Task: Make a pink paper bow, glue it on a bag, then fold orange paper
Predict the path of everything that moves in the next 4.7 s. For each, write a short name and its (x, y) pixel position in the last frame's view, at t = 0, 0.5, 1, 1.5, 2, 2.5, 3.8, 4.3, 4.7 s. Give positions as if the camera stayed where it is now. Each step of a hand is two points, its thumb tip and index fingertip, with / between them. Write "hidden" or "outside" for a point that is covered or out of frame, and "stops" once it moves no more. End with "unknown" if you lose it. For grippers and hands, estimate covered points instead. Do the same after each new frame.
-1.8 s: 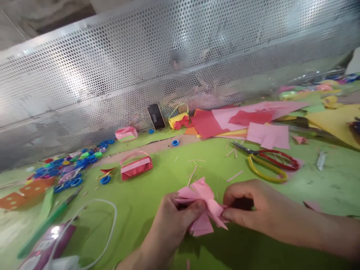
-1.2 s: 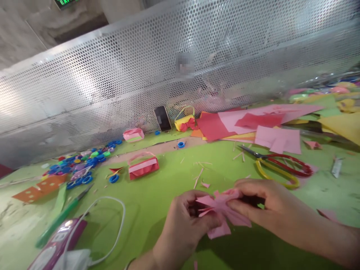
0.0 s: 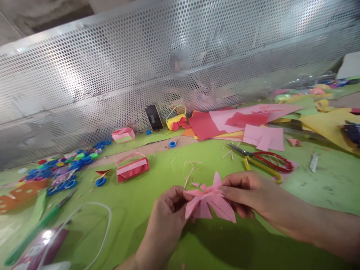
large pink paper bow cutout: (208, 202) (208, 206) (216, 219) (215, 219) (211, 227) (225, 242) (207, 214) (202, 210) (204, 215)
small pink paper bow cutout: hidden hidden (219, 193) (218, 190) (218, 193) (215, 183) (224, 170) stops
left hand: (210, 205)/(195, 206) (208, 203)/(203, 214) (205, 210)/(196, 197) (209, 206)/(194, 203) (200, 208)/(201, 202) (211, 239)/(236, 234) (213, 206)/(209, 216) (207, 201)/(207, 212) (212, 219)/(213, 216)
right hand: (214, 195)/(224, 206) (217, 193)/(224, 207) (221, 189)/(235, 207) (219, 186)/(233, 201) (218, 192)/(228, 203) (222, 179)/(235, 192) (213, 201)/(213, 205) (224, 207)/(217, 217) (213, 208)/(216, 216)

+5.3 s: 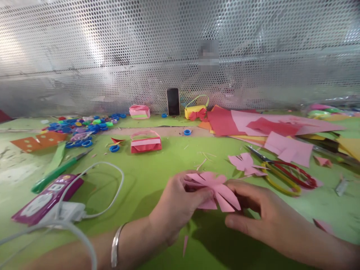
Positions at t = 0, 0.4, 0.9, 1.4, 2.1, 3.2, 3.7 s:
large pink paper bow cutout: (213, 190) (217, 196) (213, 191) (208, 190) (211, 193) (212, 193) (214, 198)
left hand: (222, 193)/(218, 182) (231, 198)/(221, 198) (227, 192)/(212, 184) (222, 191)/(211, 188) (221, 200)/(216, 195) (214, 192)/(210, 196) (212, 202)/(215, 198)
right hand: (223, 218)/(217, 206) (228, 212)/(231, 216) (225, 202)/(228, 209) (229, 199)/(223, 201) (227, 209)/(217, 216) (227, 197)/(228, 207) (222, 196)/(225, 196)

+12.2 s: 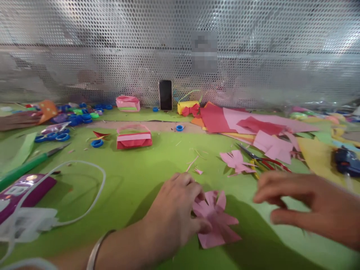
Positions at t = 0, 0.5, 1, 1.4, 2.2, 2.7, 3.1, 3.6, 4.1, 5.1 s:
large pink paper bow cutout: (215, 219) (216, 223) (216, 224) (218, 226) stops
left hand: (213, 231)/(203, 206) (217, 236)/(204, 203) (215, 235)/(203, 204) (212, 231)/(208, 213) (200, 221)/(208, 204) (202, 220)/(209, 203) (211, 233)/(205, 217) (206, 227)/(205, 220) (204, 223)/(203, 218) (211, 224)/(207, 225)

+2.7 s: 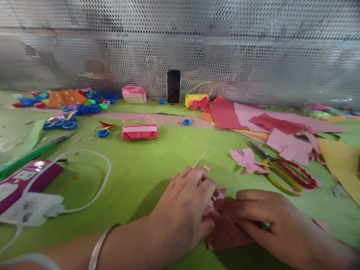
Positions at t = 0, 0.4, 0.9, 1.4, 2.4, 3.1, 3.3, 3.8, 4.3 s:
large pink paper bow cutout: (224, 224) (225, 221) (224, 222) (225, 221) (227, 223) (225, 222) (225, 222) (232, 209) (228, 211)
left hand: (207, 217)/(216, 201) (217, 231)/(211, 215) (211, 225)/(211, 217) (210, 220)/(209, 216) (217, 222)/(213, 223) (213, 219)/(207, 224) (211, 216)/(210, 219) (204, 214)/(209, 211) (213, 218)/(220, 229)
right hand: (236, 211)/(231, 226) (230, 199)/(239, 204) (232, 207)/(226, 215) (233, 205)/(225, 214) (237, 198)/(227, 196) (239, 211)/(226, 216) (246, 215)/(224, 217) (248, 194)/(232, 191) (246, 237)/(251, 240)

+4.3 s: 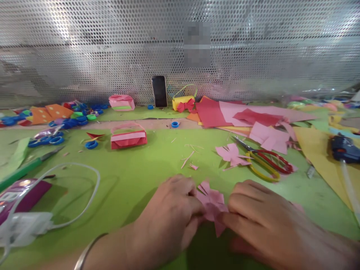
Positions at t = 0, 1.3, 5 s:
large pink paper bow cutout: (213, 205) (209, 207) (221, 212)
dark blue hot glue gun: (345, 149) (345, 149) (329, 136)
yellow paper sheet: (324, 157) (324, 157) (274, 167)
left hand: (201, 215)/(207, 224) (197, 212)/(192, 212) (237, 193)/(219, 156)
right hand: (225, 227)/(233, 230) (232, 210)/(235, 224) (355, 140)/(324, 124)

